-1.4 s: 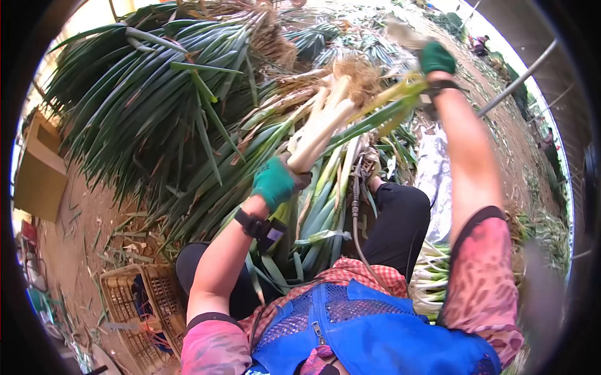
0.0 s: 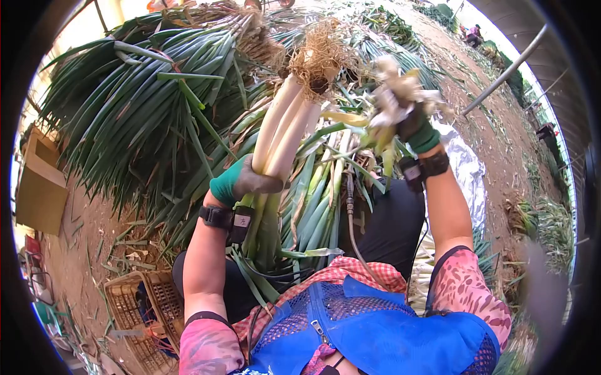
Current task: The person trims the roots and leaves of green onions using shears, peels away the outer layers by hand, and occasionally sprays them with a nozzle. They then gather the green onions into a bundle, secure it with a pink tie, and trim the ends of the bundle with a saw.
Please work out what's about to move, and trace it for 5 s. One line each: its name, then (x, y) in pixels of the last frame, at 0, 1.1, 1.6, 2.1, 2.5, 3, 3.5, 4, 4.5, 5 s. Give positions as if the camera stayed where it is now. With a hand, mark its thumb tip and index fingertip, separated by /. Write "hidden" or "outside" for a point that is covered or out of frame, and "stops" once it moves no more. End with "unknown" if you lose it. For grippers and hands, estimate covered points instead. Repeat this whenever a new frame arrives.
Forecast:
bunch of green onions: (267, 183) (273, 184) (225, 157) (83, 55) (126, 58) (67, 107) (53, 107) (318, 150) (421, 206) (489, 179)
handful of onion peels: (396, 98) (409, 77) (450, 222) (438, 121) hidden hidden hidden hidden hidden hidden
left hand: (283, 186)/(286, 167) (285, 189)/(287, 173) (232, 128)/(230, 123) unknown
right hand: (390, 100)/(378, 87) (411, 78)/(404, 66) (456, 228)/(456, 223) (443, 119)/(440, 112) (350, 229)/(328, 184) (358, 164)/(352, 147) (317, 246)/(309, 231) unknown

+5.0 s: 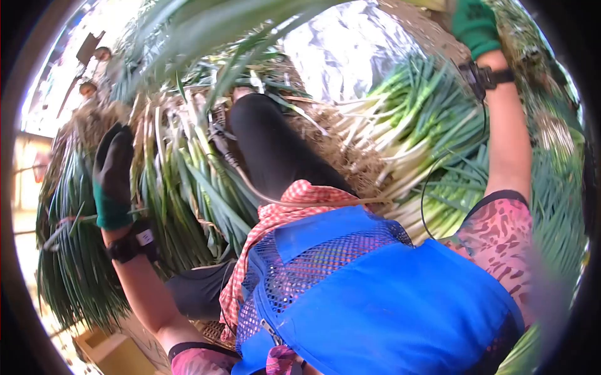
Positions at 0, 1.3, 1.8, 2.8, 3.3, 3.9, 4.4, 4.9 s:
bunch of green onions: (291, 11) (427, 150) (426, 150) (427, 175) (406, 116) (442, 119) (425, 178) (417, 147)
left hand: (111, 145)/(118, 128) (163, 199)/(165, 192) (173, 212)/(176, 210) (180, 200)/(182, 197) (179, 208)/(181, 208) (187, 195)/(187, 196) (198, 187)/(198, 189) (222, 165)/(197, 154)
right hand: outside (404, 144)/(399, 157) (406, 143)/(419, 151) (422, 164)/(438, 172) (398, 112)/(416, 121) (433, 111)/(445, 123) (409, 187)/(419, 190) (397, 150)/(408, 147)

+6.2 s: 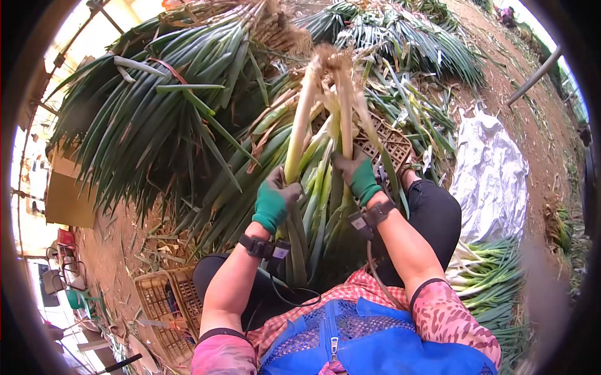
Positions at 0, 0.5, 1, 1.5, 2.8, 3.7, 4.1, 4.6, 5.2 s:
bunch of green onions: (293, 173) (313, 192) (283, 201) (278, 203) (250, 188) (302, 222) (317, 227) (319, 215) (329, 224)
handful of onion peels: hidden hidden hidden hidden hidden (364, 133) (435, 74) (386, 20) (285, 119)
left hand: (300, 183)/(295, 168) (305, 187)/(307, 180) (277, 168)/(275, 159) (292, 175)/(284, 169) (263, 164)/(247, 143) (320, 233)/(323, 202) (344, 240)/(338, 216) (347, 209)/(331, 178) (355, 218)/(346, 187)
right hand: (335, 155)/(336, 154) (321, 173)/(317, 176) (289, 197)/(286, 191) (295, 198)/(292, 194) (338, 140)/(335, 136) (328, 158)/(329, 122) (454, 18)/(427, 29) (349, 100)/(348, 74) (304, 124)/(304, 115)

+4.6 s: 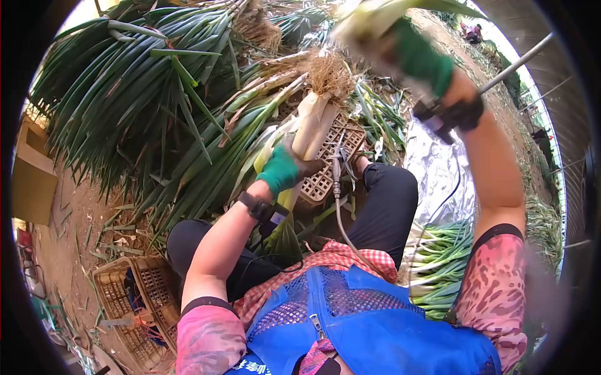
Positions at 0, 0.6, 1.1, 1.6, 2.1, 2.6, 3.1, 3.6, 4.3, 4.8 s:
bunch of green onions: (296, 173) (305, 183) (271, 169) (210, 151) (245, 149) (259, 156) (255, 157) (291, 178) (392, 193) (404, 146)
handful of onion peels: (376, 19) (276, 84) (401, 42) (342, 86) hidden hidden hidden hidden hidden hidden
left hand: (322, 164)/(306, 142) (328, 176)/(319, 149) (298, 163)/(290, 145) (225, 124)/(223, 113) (271, 123)/(252, 103) (285, 136)/(269, 118) (269, 138)/(266, 121) (360, 57)/outside (394, 162)/(412, 159) unknown
right hand: (344, 62)/(341, 49) (293, 88)/(292, 84) (395, 48)/(399, 57) (348, 72)/(362, 63) (243, 80)/(246, 65) (278, 42)/(284, 37) (281, 151)/(261, 135) (306, 120)/(277, 98) (392, 132)/(375, 113) unknown

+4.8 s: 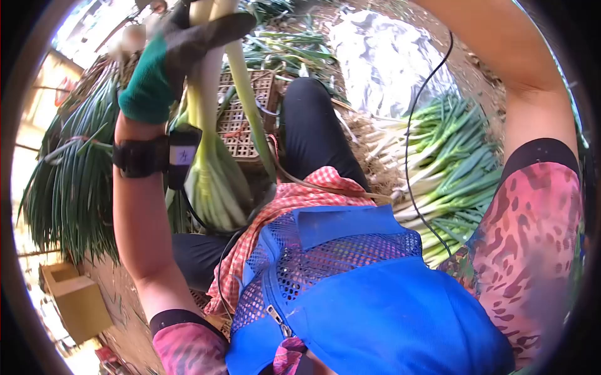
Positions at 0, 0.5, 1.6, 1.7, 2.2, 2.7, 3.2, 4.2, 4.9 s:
bunch of green onions: (236, 66) (280, 42) (455, 205) (456, 203) (463, 175) stops
small heap of peeled green onions: (423, 136) (423, 136) (423, 136) (423, 136) (423, 136) (413, 135) (408, 116) (413, 113) (413, 113)
single peeled green onion: hidden hidden hidden hidden hidden (425, 82) (425, 82) (447, 96) (435, 121)

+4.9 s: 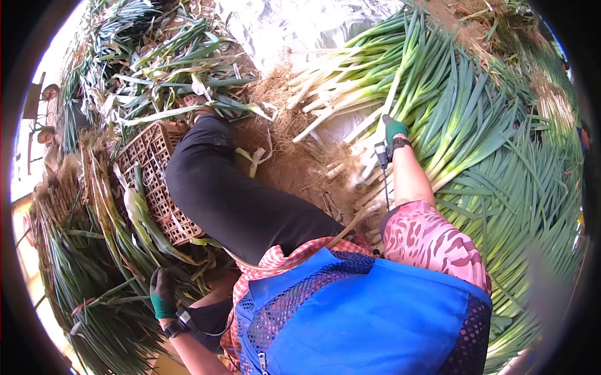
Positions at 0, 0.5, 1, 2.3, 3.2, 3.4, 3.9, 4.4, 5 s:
single peeled green onion: (391, 98) (381, 99) (375, 111) hidden hidden hidden hidden hidden hidden
left hand: (162, 273)/(161, 267) (163, 266)/(161, 259) (168, 272)/(167, 268) (190, 246)/(193, 238) (109, 266)/(110, 266) (101, 261)/(98, 261) (73, 253)/(67, 253) (68, 306)/(74, 314) (75, 316)/(80, 315)
right hand: (382, 113)/(392, 123) (364, 109)/(368, 109) (374, 117)/(371, 113) (309, 122)/(312, 117) (166, 278)/(162, 262) (158, 262)/(155, 247) (147, 270)/(140, 256) (163, 269)/(162, 253) (163, 260)/(165, 243)

